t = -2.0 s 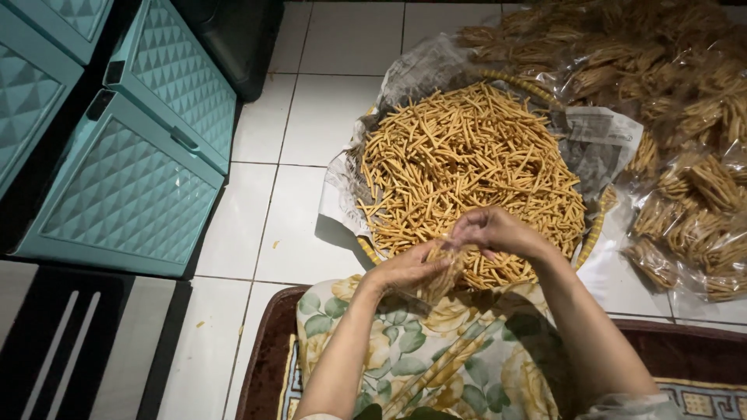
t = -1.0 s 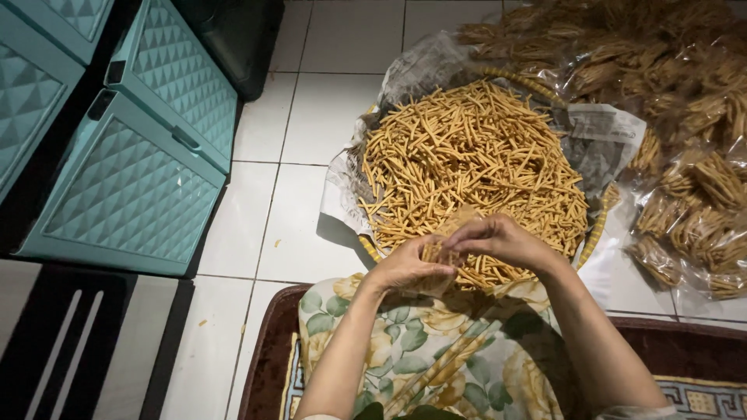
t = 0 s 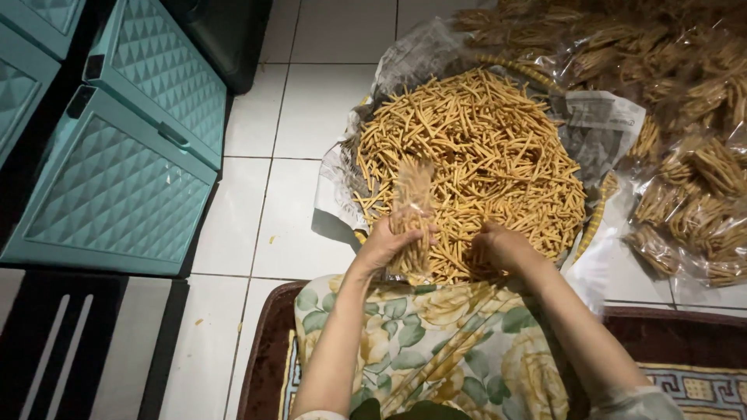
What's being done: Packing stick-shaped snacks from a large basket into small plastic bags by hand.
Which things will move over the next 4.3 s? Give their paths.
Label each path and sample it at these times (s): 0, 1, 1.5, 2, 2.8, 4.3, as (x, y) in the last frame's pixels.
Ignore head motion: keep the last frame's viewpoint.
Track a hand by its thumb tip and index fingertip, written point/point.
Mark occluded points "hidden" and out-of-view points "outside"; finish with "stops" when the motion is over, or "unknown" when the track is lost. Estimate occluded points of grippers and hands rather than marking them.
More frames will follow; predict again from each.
clear plastic bag filled with snack sticks: (411, 224) (441, 243) (449, 239) (435, 248) (435, 246) (452, 235)
left hand: (426, 232)/(428, 219) (440, 270)/(445, 239) (446, 270)/(452, 241) (442, 265)/(453, 241) (438, 255)/(444, 238) (445, 266)/(450, 231)
right hand: (478, 248)/(477, 243) (534, 180)/(541, 160) (492, 199)/(485, 192) (473, 217)/(459, 212) (456, 223)/(453, 227) (528, 190)/(556, 155)

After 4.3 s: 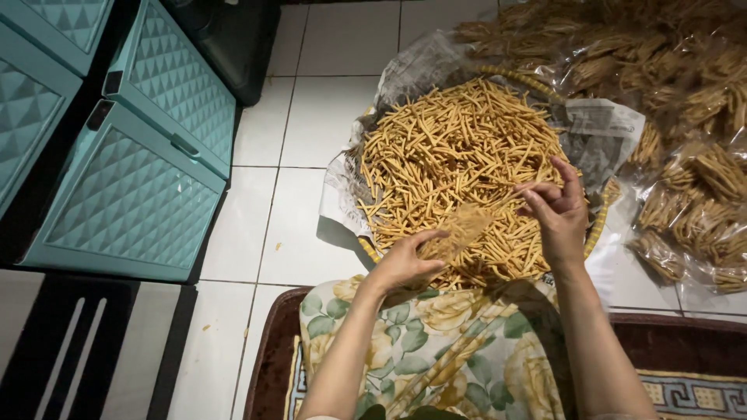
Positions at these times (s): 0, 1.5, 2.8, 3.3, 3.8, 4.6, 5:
clear plastic bag filled with snack sticks: (453, 239) (436, 247) (425, 235) (451, 241) (452, 243) (461, 242) (466, 241)
left hand: (446, 270)/(451, 235) (445, 270)/(441, 245) (430, 242)/(433, 222) (450, 274)/(451, 237) (455, 275)/(457, 238) (457, 278)/(462, 244) (458, 278)/(463, 245)
right hand: (527, 194)/(554, 160) (433, 239)/(431, 241) (488, 220)/(495, 213) (506, 175)/(525, 153) (502, 185)/(504, 179) (528, 174)/(529, 170) (534, 181)/(531, 184)

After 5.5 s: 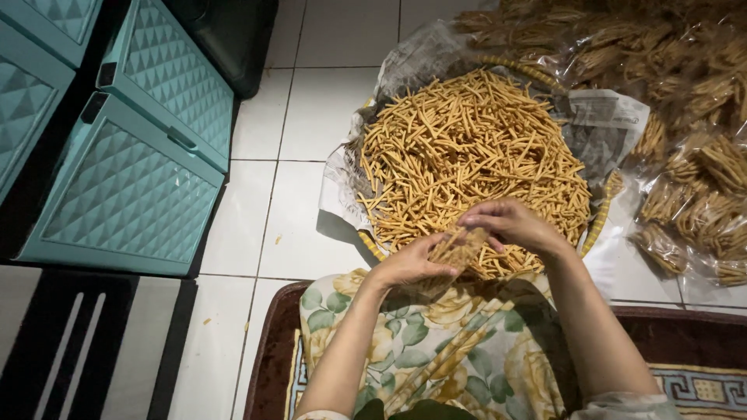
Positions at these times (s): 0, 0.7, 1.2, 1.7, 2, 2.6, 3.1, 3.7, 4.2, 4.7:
clear plastic bag filled with snack sticks: (456, 251) (435, 272) (435, 262) (452, 250) (467, 254) (625, 150) hidden hidden hidden hidden
empty clear plastic bag: hidden hidden hidden hidden hidden hidden hidden (573, 282) (560, 240) (454, 264)
left hand: (455, 279)/(458, 247) (444, 240)/(458, 252) (446, 257)/(450, 241) (470, 269)/(470, 246) (465, 284)/(461, 265) (422, 242)/(426, 236) (420, 246)/(423, 236) (449, 259)/(450, 250) (482, 261)/(476, 236) (448, 251)/(451, 247)
right hand: (469, 221)/(462, 226) (450, 246)/(448, 239) (447, 239)/(443, 238) (450, 232)/(466, 226) (485, 209)/(478, 229) (700, 134)/(666, 156) (638, 247)/(632, 246) (592, 267)/(600, 273) (589, 242)/(579, 232) (455, 251)/(460, 230)

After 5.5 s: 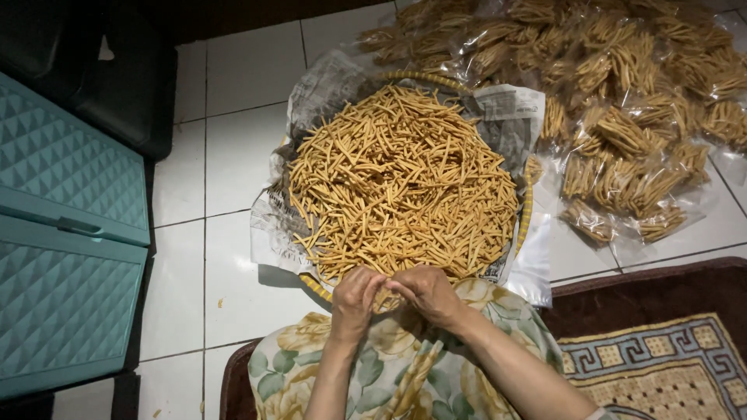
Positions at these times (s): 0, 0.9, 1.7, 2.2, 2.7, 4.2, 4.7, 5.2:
empty clear plastic bag: (386, 296) (397, 280) (380, 262) (380, 259) (385, 258) (383, 251) stops
left hand: (386, 279)/(385, 280) (382, 290)/(374, 290) (365, 282)/(367, 284) (367, 280)/(370, 276) (373, 280)/(376, 276) (374, 268)/(377, 261) (370, 271)/(374, 265) (368, 274)/(373, 268)
right hand: (388, 288)/(403, 299) (434, 235)/(428, 231) (438, 230)/(438, 225) (445, 225)/(449, 217) (452, 233)/(448, 224) unknown

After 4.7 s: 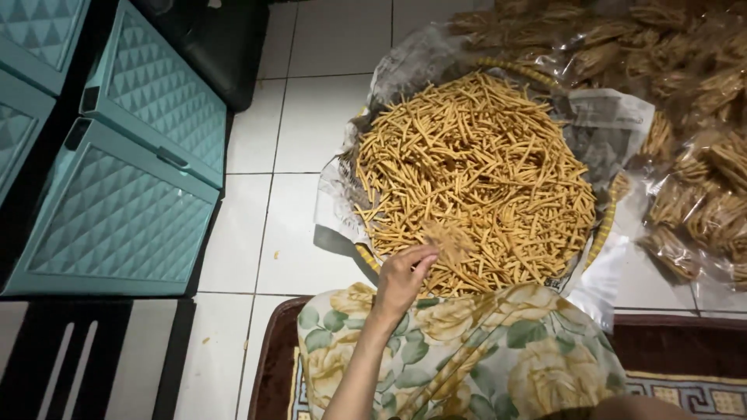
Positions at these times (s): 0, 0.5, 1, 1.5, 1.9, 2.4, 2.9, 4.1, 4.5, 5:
empty clear plastic bag: (447, 241) (446, 243) (407, 196) (391, 201) (383, 189) (377, 187) (388, 183) (392, 192) (414, 201) (410, 200)
handful of yellow snack sticks: hidden hidden hidden hidden hidden hidden hidden hidden (470, 220) (488, 220)
left hand: (436, 258)/(439, 253) (432, 260)/(436, 255) (389, 220)/(391, 210) (383, 217)/(378, 198) (372, 213)/(363, 193) (378, 213)/(371, 195) (376, 209)/(371, 189) (380, 211)/(375, 194) (403, 224)/(401, 205) (401, 224)/(397, 204)

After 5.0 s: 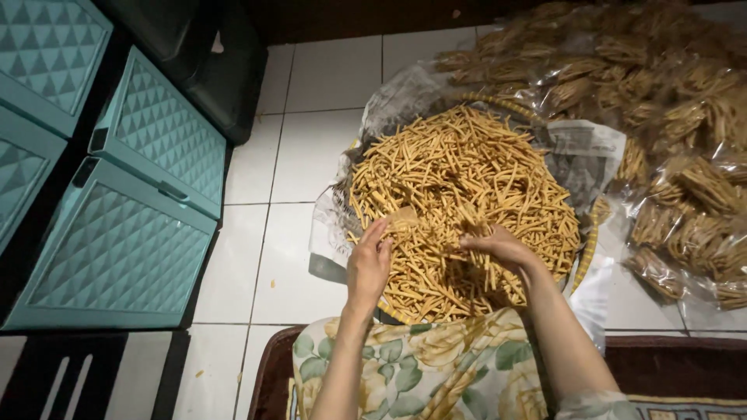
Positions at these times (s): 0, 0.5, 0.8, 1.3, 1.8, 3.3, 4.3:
empty clear plastic bag: (400, 219) (424, 200) (477, 218) (481, 233) (468, 234) (469, 203) (473, 227)
handful of yellow snack sticks: (476, 237) (464, 262) (467, 269) (477, 277) (494, 244) (469, 267) (475, 278)
left hand: (392, 242)/(388, 223) (426, 206)/(430, 203) (460, 213)/(471, 219) (473, 227)/(476, 234) (462, 248)/(465, 241) (456, 225)/(468, 223) (468, 260)/(478, 265)
right hand: (466, 243)/(473, 230) (445, 268)/(446, 255) (453, 270)/(452, 248) (450, 262)/(449, 255) (486, 219)/(479, 211) (457, 274)/(459, 265) (467, 293)/(463, 277)

